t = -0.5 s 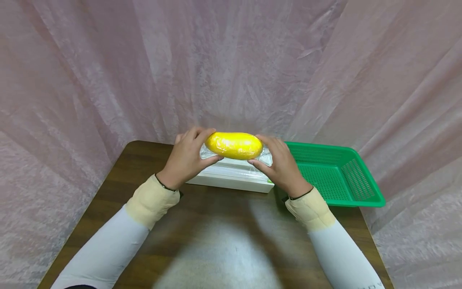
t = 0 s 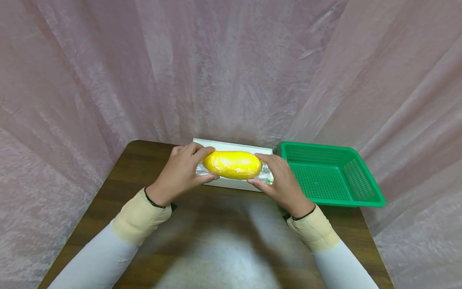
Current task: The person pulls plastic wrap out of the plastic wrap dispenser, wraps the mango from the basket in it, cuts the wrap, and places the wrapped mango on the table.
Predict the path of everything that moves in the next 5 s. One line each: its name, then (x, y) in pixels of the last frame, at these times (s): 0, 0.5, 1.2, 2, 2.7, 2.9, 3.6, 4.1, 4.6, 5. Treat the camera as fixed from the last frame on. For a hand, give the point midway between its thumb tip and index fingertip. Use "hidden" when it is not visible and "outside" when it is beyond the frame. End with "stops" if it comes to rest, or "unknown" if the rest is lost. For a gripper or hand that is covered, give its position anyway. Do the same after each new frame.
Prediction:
yellow mango: (232, 165) (230, 187) (227, 209) (225, 218) (224, 212) (225, 210) (225, 204) (224, 198) (224, 192) (224, 192)
clear plastic wrap sheet: (234, 169) (232, 187) (229, 203) (228, 203) (227, 202) (226, 201) (226, 198) (226, 194) (224, 191) (223, 191)
left hand: (213, 166) (207, 185) (207, 208) (207, 215) (209, 209) (209, 208) (210, 203) (210, 198) (205, 189) (199, 183)
right hand: (250, 169) (247, 191) (244, 212) (241, 219) (242, 211) (242, 209) (242, 204) (234, 200) (233, 196) (234, 193)

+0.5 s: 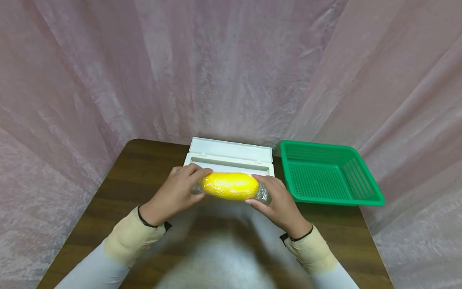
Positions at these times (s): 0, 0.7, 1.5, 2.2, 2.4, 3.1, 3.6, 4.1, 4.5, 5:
yellow mango: (230, 186) (227, 208) (225, 217) (224, 211) (225, 209) (225, 203) (224, 197) (224, 191) stops
clear plastic wrap sheet: (232, 186) (229, 202) (227, 202) (227, 201) (226, 200) (226, 197) (226, 193) (224, 190) stops
left hand: (206, 184) (207, 207) (207, 214) (209, 208) (209, 207) (210, 202) (209, 197) (204, 188) (199, 182) (225, 192)
right hand: (247, 190) (244, 211) (241, 218) (242, 210) (242, 208) (241, 203) (234, 199) (233, 195) stops

